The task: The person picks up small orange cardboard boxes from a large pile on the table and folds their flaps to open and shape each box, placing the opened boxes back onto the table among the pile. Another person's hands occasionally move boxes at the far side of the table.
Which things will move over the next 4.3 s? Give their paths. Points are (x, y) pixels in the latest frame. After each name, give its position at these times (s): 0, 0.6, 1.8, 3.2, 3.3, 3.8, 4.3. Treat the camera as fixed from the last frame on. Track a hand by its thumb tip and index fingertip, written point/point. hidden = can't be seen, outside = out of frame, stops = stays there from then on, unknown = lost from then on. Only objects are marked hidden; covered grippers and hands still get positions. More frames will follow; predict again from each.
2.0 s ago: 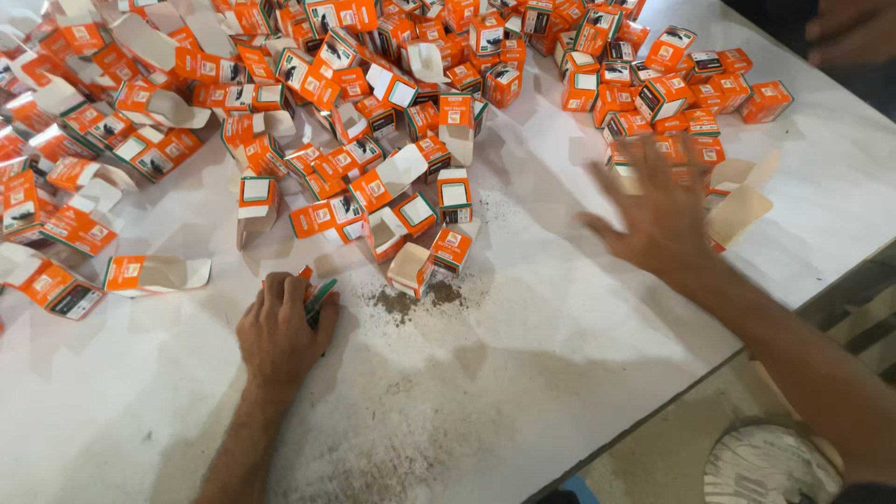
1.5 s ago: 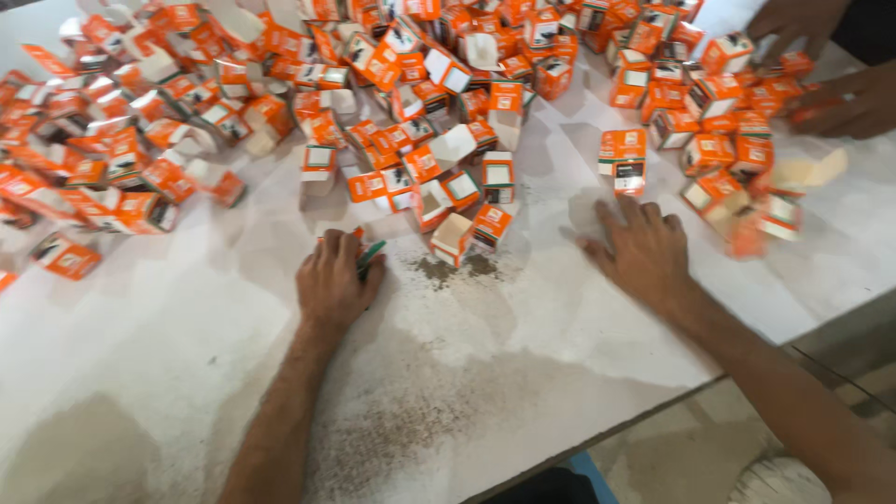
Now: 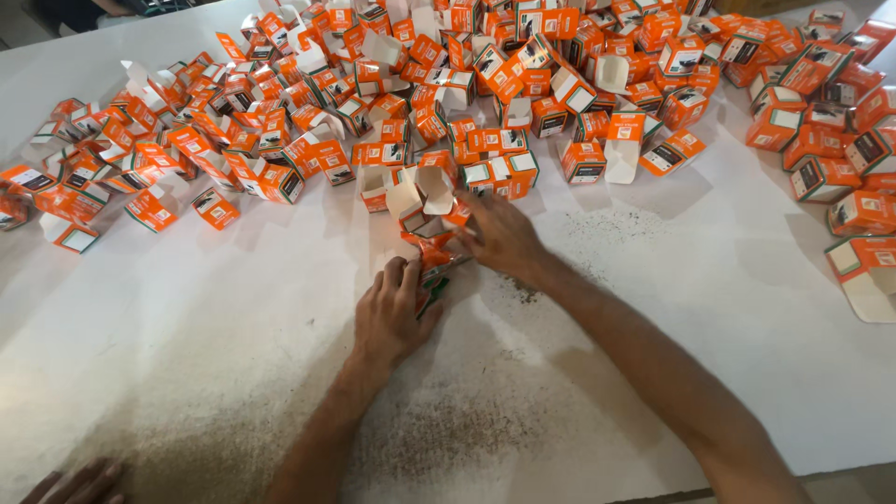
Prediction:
orange and green packet: (431, 284) (420, 280) (521, 316) hidden hidden hidden hidden
small orange cardboard box: (456, 213) (545, 276) (516, 312) (509, 321) (508, 323) (520, 321) (518, 324)
left hand: (437, 307)/(416, 262) (421, 280)/(400, 254) (514, 341)/(509, 303) (497, 319)/(507, 294) (510, 346)/(513, 310) (503, 335)/(504, 327) (501, 338)/(503, 334)
right hand: (457, 233)/(460, 185) (560, 290)/(541, 250) (509, 352)/(519, 306) (511, 349)/(519, 314) (512, 348)/(527, 312) (513, 347)/(523, 306) (510, 348)/(520, 301)

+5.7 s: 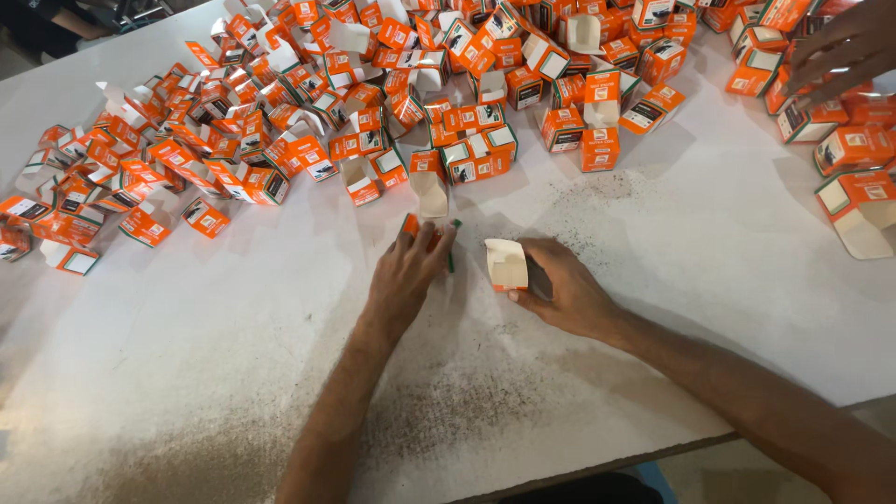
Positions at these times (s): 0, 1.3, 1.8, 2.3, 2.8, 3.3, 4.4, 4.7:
orange and green packet: (430, 234) (503, 280) (497, 274) hidden hidden hidden hidden hidden
small orange cardboard box: (508, 267) (501, 273) (498, 277) (496, 281) (505, 283) (510, 279) hidden hidden
open orange cardboard box: (427, 174) (427, 174) (427, 174) (427, 174) (427, 174) (427, 174) (534, 255) (543, 248)
left hand: (426, 264)/(451, 226) (497, 284)/(496, 262) (491, 265)/(482, 263) (489, 271)/(488, 270) (500, 304)/(500, 277) (505, 307)/(504, 286) (243, 212)/(184, 206) (108, 217)/(72, 244)
right hand: (512, 296)/(514, 246) (509, 310)/(505, 259) (510, 307)/(515, 258) (512, 306)/(506, 271) (510, 302)/(523, 265) (511, 303)/(504, 274) (547, 282)/(548, 237) (546, 271)/(542, 230)

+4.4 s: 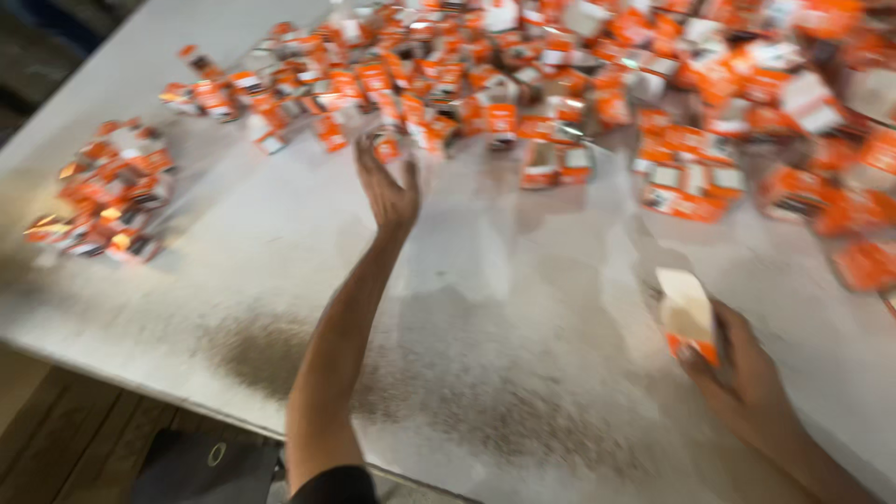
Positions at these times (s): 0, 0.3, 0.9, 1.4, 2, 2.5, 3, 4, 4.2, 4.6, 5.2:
open orange cardboard box: (689, 322) (691, 315) (679, 366) (658, 321) (719, 285) (743, 308) (693, 321) (696, 304) (720, 287) (715, 288) (670, 301)
closed orange cardboard box: hidden hidden hidden hidden hidden hidden hidden hidden hidden (728, 156) (651, 209)
bunch of orange cardboard boxes: (546, 112) (546, 112) (570, 112) (683, 169) (781, 188) (876, 208) (793, 157) (819, 179) (819, 179) (876, 182) outside
left hand: (410, 159)/(365, 136) (299, 121)/(264, 132) (507, 54)/(488, 42) (573, 85)/(594, 82) (709, 177)/(680, 144) (594, 140)/(557, 109) (704, 122)/(667, 86) (388, 214)/(363, 197) (457, 191)/(428, 170) (771, 151)/(741, 116) (666, 218)/(644, 197)
right hand: (685, 354)/(706, 307) (673, 336)/(688, 292) (676, 384)/(693, 335) (645, 345)/(669, 296) (704, 309)/(740, 276) (718, 330)/(763, 282) (689, 350)/(703, 301) (683, 330)/(713, 293) (703, 308)/(732, 281) (701, 307)/(731, 279) (664, 331)/(692, 285)

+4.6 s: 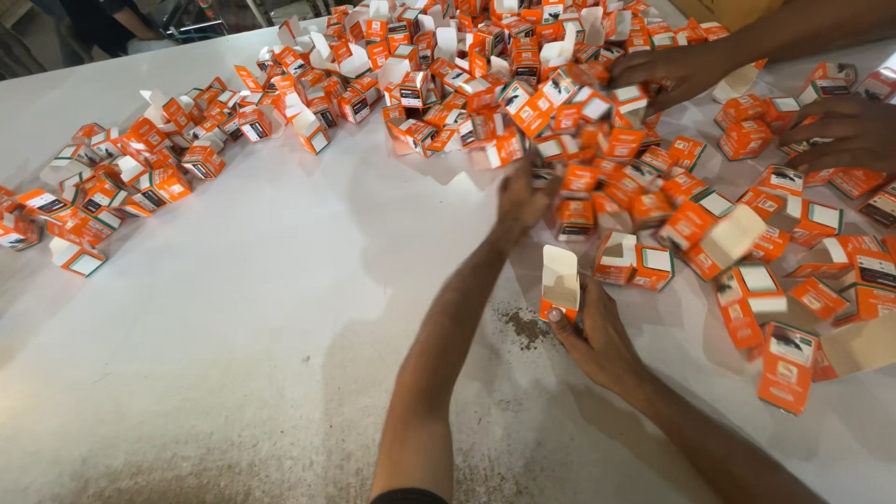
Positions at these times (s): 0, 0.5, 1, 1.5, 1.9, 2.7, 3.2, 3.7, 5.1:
open orange cardboard box: (560, 290) (531, 310) (607, 234) (551, 300) (540, 310) stops
closed orange cardboard box: (543, 175) (498, 232) (467, 287) (388, 260) (293, 261) (313, 262) (324, 260) (337, 258) (349, 257)
bunch of orange cardboard boxes: (630, 182) (752, 246) stops
left hand: (570, 166)/(543, 142) (510, 238)/(491, 223) (475, 298)/(458, 276) (402, 256)/(369, 252) (264, 257)/(301, 245) (300, 260)/(309, 260) (320, 254)/(319, 257) (337, 254)/(329, 250) (352, 255)/(336, 245)
right hand: (553, 309)/(572, 277) (534, 339)/(545, 291) (597, 257)/(622, 217) (552, 326)/(563, 282) (541, 336)/(551, 290) (533, 341)/(540, 297) stops

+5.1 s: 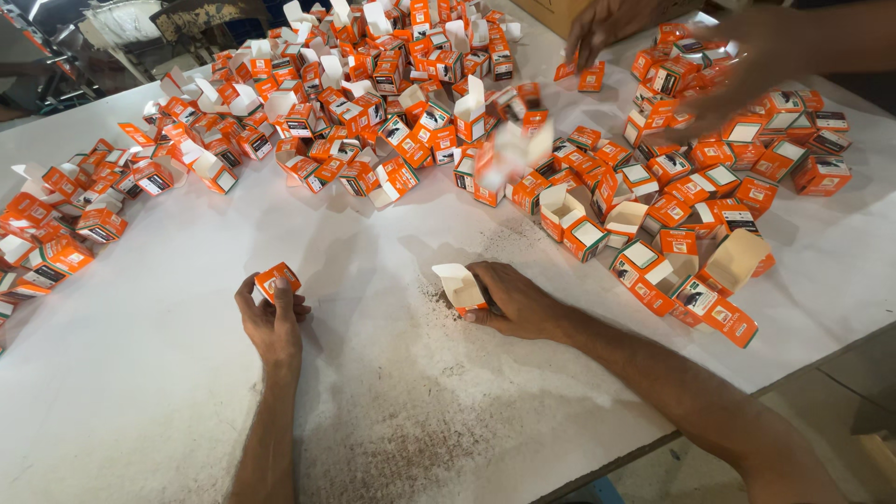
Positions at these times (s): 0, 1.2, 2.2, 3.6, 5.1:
open orange cardboard box: (462, 290) (477, 261) (453, 311) (441, 320) (442, 309)
closed orange cardboard box: (277, 284) (283, 283) (283, 283) (458, 233) hidden
left hand: (280, 279)/(262, 276) (287, 277)/(265, 274) (291, 279)/(266, 273) (469, 246)/(445, 221) (414, 325)/(380, 290)
right hand: (467, 320)/(466, 274) (476, 286)/(487, 229) (457, 339)/(451, 289) (445, 347)/(442, 292) (448, 334)/(445, 292)

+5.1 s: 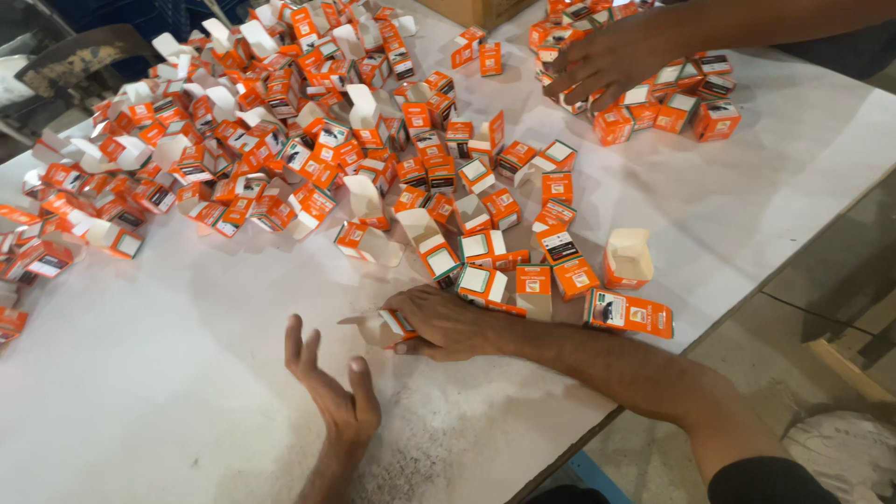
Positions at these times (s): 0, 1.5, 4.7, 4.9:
open orange cardboard box: (385, 329) (411, 315) stops
left hand: (355, 356)/(311, 328) (425, 325)/(390, 290) stops
right hand: (396, 353)/(385, 311) (432, 343)/(412, 295) outside outside/(617, 499)

